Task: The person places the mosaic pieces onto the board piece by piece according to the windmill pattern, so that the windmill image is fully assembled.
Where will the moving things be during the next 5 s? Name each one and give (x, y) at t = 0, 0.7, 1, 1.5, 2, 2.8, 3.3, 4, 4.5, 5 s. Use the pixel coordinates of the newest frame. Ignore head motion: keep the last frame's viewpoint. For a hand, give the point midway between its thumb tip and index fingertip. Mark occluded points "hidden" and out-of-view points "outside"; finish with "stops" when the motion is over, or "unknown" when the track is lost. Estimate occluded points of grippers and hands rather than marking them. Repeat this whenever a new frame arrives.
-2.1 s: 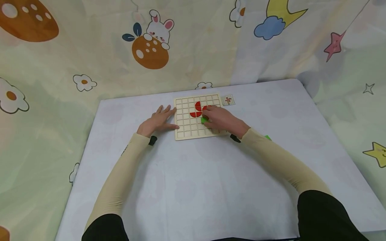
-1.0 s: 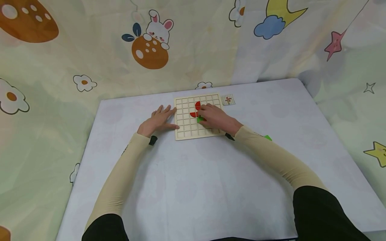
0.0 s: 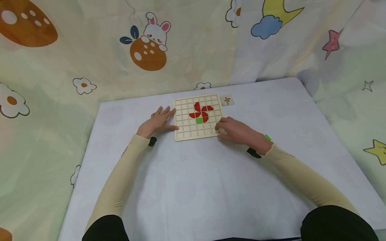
orange square mosaic tile: hidden (271, 146) (270, 146) (270, 148) (270, 149) (270, 144) (260, 140) (240, 135) (223, 130) (208, 128)
right hand: (219, 135) (270, 139) (275, 145) (276, 150) (274, 151) (275, 147) (265, 143) (245, 136) (227, 132) (211, 129)

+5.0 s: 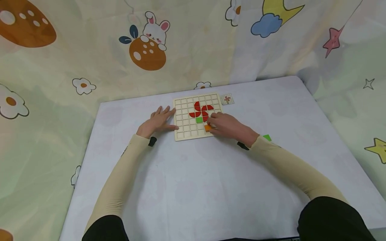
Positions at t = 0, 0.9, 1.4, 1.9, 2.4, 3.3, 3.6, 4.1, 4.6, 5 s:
orange square mosaic tile: (208, 128) (200, 126) stops
green square mosaic tile: (267, 138) (267, 138) (267, 138) (267, 138) (267, 138) (266, 137) (267, 138) (265, 137) (245, 136) (230, 135)
right hand: (211, 128) (202, 126) (204, 126) (214, 130) (231, 135) (267, 140) (268, 141) (266, 140) (247, 139) (231, 138)

